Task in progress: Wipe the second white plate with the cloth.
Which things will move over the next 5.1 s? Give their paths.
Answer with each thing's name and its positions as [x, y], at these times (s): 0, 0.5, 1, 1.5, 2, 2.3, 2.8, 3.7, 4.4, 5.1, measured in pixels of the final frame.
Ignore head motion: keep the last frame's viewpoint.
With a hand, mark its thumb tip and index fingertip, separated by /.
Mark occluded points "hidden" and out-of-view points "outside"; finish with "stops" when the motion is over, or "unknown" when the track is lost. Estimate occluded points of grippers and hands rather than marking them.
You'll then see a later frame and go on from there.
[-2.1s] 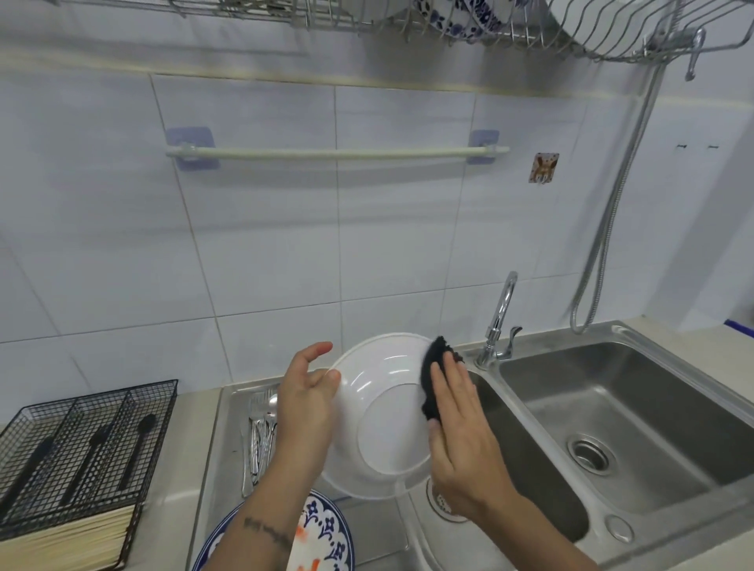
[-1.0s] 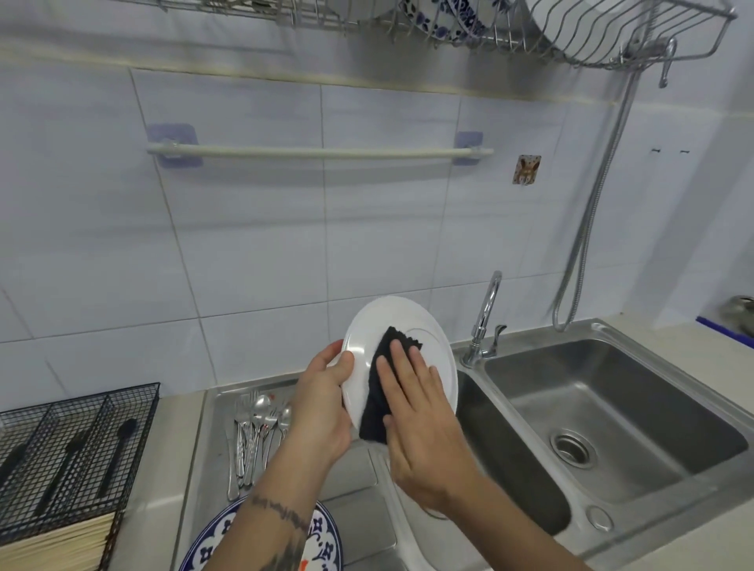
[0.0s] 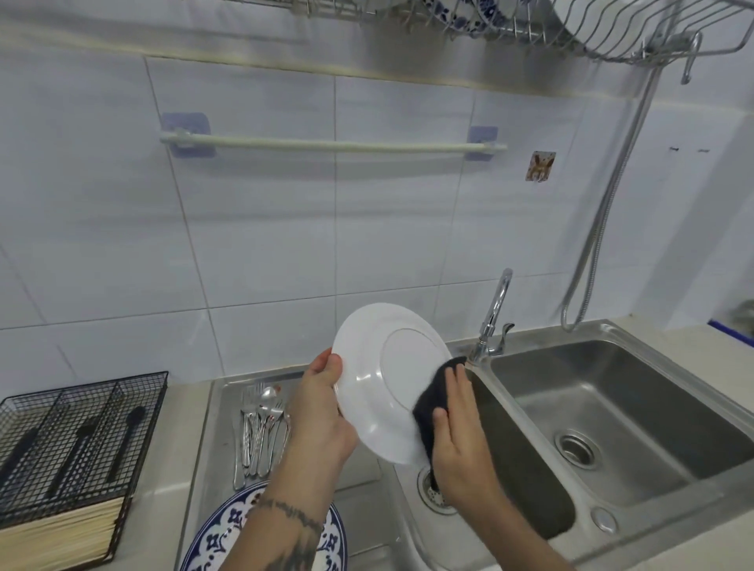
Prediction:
white plate: [394, 383] [401, 412] [378, 428] [364, 414] [368, 410] [380, 404] [366, 425] outside outside outside
black cloth: [435, 406] [394, 368] [392, 390] [392, 417] [408, 423] [378, 417] [342, 448] outside outside outside
left hand: [342, 358]/[343, 347] [362, 375]/[366, 359] [357, 385]/[367, 344] [362, 389]/[342, 350] [312, 388]/[304, 344] [315, 367]/[310, 333] [285, 390]/[275, 359] outside outside outside
right hand: [438, 406]/[450, 366] [406, 367]/[400, 330] [401, 378]/[390, 347] [409, 426]/[391, 414] [419, 400]/[401, 381] [380, 435]/[385, 379] [355, 469]/[325, 423] outside/[168, 559] outside outside

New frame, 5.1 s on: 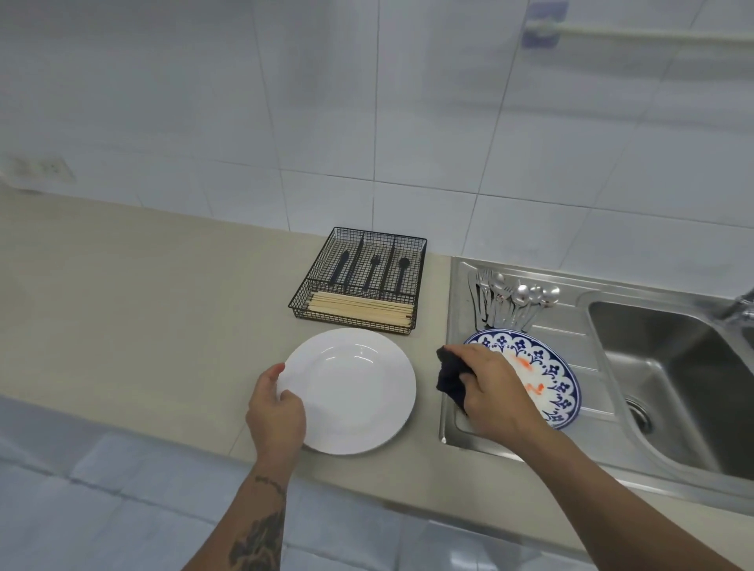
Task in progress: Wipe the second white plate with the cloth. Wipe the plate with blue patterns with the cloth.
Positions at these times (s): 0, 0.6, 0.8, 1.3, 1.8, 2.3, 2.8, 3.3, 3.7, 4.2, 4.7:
white plate: [346, 391] [380, 346] stops
black cloth: [451, 376] [570, 386] [591, 393] [613, 405] [605, 394] [611, 384] [648, 383] [740, 381] [744, 378] outside outside
blue-patterned plate: [522, 379] [509, 379] [510, 379] [515, 381] [512, 375] [504, 346] [566, 320] [641, 326] [682, 319] [714, 315] [720, 315]
left hand: [283, 399]/[286, 364] [476, 377]/[457, 348] [489, 384]/[463, 352] [483, 380]/[464, 356] [476, 357]/[469, 332] [466, 335]/[450, 304] [542, 307]/[539, 265] [626, 306]/[623, 257] [689, 298]/[690, 253] [728, 302]/[747, 252] [736, 302]/outside
right hand: [468, 375]/[443, 350] [586, 384]/[563, 355] [606, 392]/[581, 364] [625, 399]/[597, 372] [614, 388]/[588, 364] [618, 374]/[598, 348] [658, 372]/[641, 343] outside/[733, 357] outside/[736, 357] outside outside

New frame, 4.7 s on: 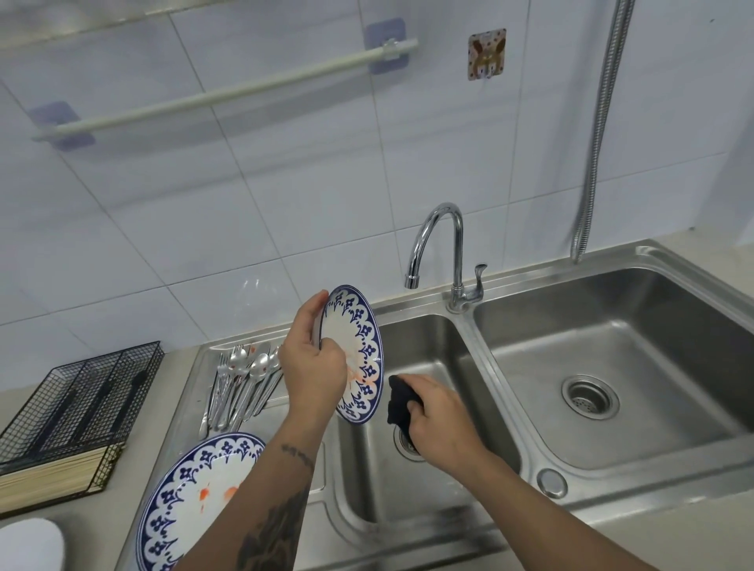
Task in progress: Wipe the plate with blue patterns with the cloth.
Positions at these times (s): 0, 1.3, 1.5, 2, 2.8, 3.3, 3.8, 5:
black cloth: [401, 404] [284, 391] [276, 392] [267, 339] [273, 368] [301, 354] [241, 380] [256, 399]
blue-patterned plate: [351, 354] [280, 372] [279, 375] [292, 379] [277, 377] [275, 370] [298, 381] [271, 368]
left hand: [323, 353]/[328, 296] [236, 345]/[226, 324] [238, 348]/[230, 326] [241, 348]/[234, 324] [235, 342]/[228, 321] [231, 343]/[220, 325] [240, 349]/[244, 335] [223, 347]/[213, 329]
right hand: [416, 402]/[391, 381] [288, 410]/[291, 363] [285, 400]/[276, 355] [263, 380]/[273, 327] [272, 395]/[271, 343] [290, 380]/[301, 337] [244, 397]/[235, 358] [249, 440]/[253, 391]

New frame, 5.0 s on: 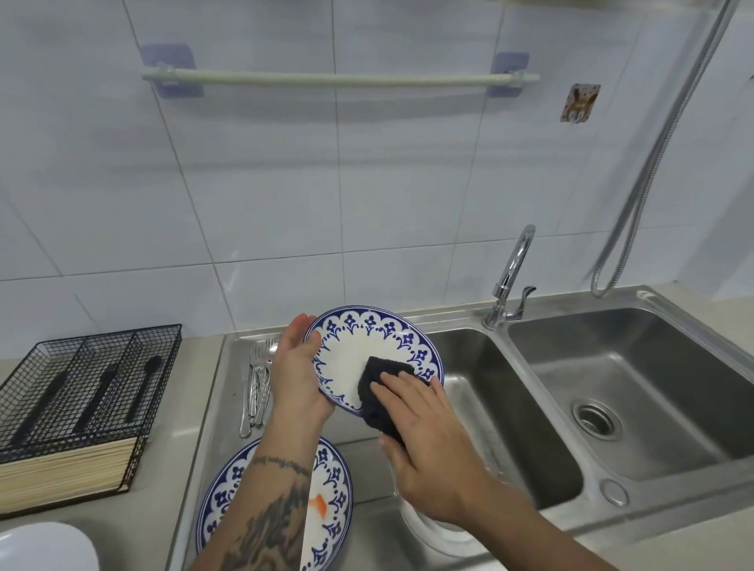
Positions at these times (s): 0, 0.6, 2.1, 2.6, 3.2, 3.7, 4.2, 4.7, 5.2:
black cloth: [381, 391] [379, 391] [415, 329] [412, 343] [422, 365] [394, 324] [426, 347] [418, 363] [391, 368]
blue-patterned plate: [372, 361] [367, 363] [396, 370] [397, 377] [425, 342] [417, 342] [399, 372] [385, 372] [386, 337]
left hand: [322, 335]/[312, 314] [303, 343]/[312, 325] [370, 339]/[366, 302] [367, 345]/[360, 309] [383, 320]/[375, 301] [382, 314]/[375, 291] [378, 331]/[368, 293] [386, 343]/[384, 274] [372, 328]/[348, 289]
right hand: [381, 433]/[372, 382] [402, 422]/[381, 396] [420, 349]/[423, 300] [421, 352]/[413, 305] [427, 393]/[422, 336] [405, 328]/[395, 286] [430, 321]/[420, 290] [419, 346]/[406, 321] [412, 375]/[399, 364]

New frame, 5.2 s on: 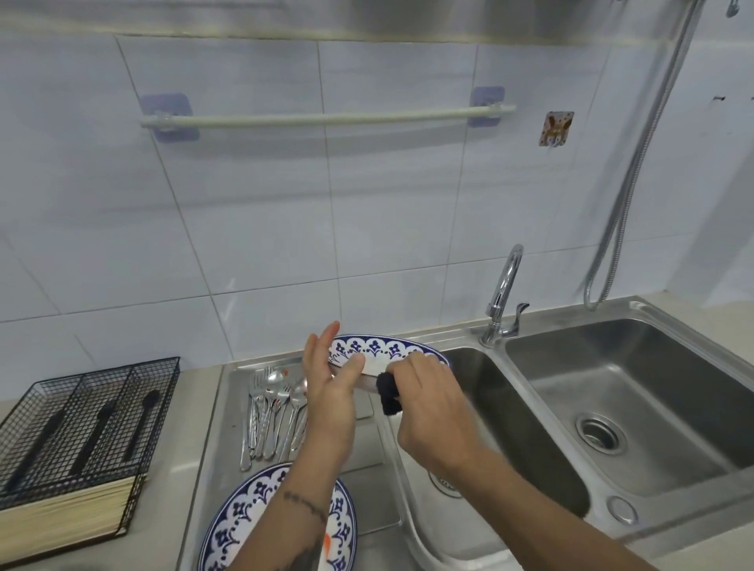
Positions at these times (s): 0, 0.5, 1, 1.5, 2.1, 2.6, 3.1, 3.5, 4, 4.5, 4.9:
black cloth: [389, 393] [396, 376] [390, 364] [379, 368] [374, 375] [389, 396] [364, 404] [220, 462] outside outside outside
blue-patterned plate: [383, 363] [380, 391] [402, 404] [402, 398] [404, 409] [412, 393] [378, 407] [176, 485] outside outside outside
left hand: [368, 354]/[343, 316] [335, 385]/[327, 332] [356, 368]/[349, 331] [351, 355]/[345, 321] [354, 365]/[347, 330] [363, 359]/[351, 328] [322, 376]/[311, 345] [94, 484]/[74, 446] outside outside outside
right hand: [409, 399]/[396, 389] [397, 364]/[393, 331] [387, 393]/[399, 342] [383, 402]/[376, 348] [388, 409]/[366, 354] [412, 429]/[370, 383] [375, 432]/[348, 387] [247, 493]/[201, 449] outside outside outside

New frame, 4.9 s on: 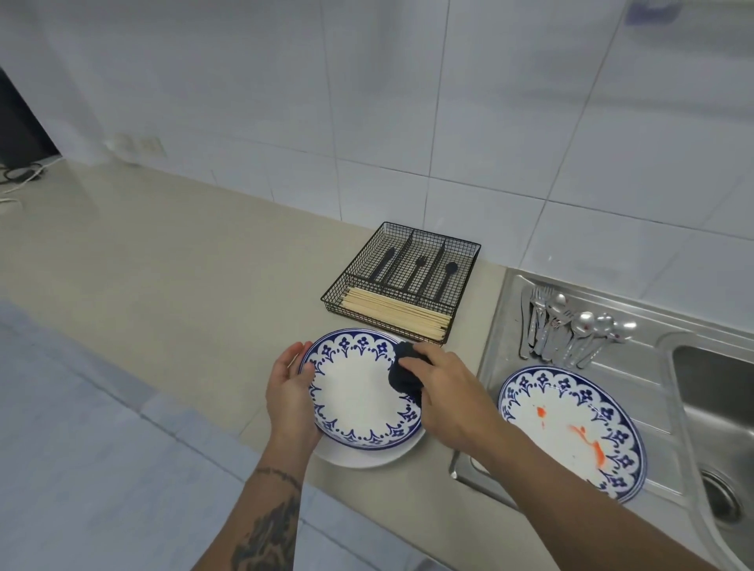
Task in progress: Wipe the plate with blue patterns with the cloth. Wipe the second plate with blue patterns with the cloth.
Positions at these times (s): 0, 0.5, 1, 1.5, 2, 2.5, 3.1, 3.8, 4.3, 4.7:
black cloth: [405, 370] [410, 382] [465, 369] [597, 421] [646, 466] [702, 471] outside outside outside outside
blue-patterned plate: [571, 433] [571, 433] [571, 433] [559, 432] [574, 435] [643, 412] outside outside outside outside
left hand: [312, 369]/[304, 346] [298, 387]/[303, 346] [316, 365]/[322, 334] [528, 436]/[512, 385] [522, 437]/[498, 381] [595, 403]/[582, 344] outside outside outside outside
right hand: [427, 392]/[401, 356] [429, 405]/[404, 362] [487, 389]/[462, 350] [621, 445]/[594, 400] [677, 486]/[639, 440] [739, 502]/[694, 452] outside outside outside outside

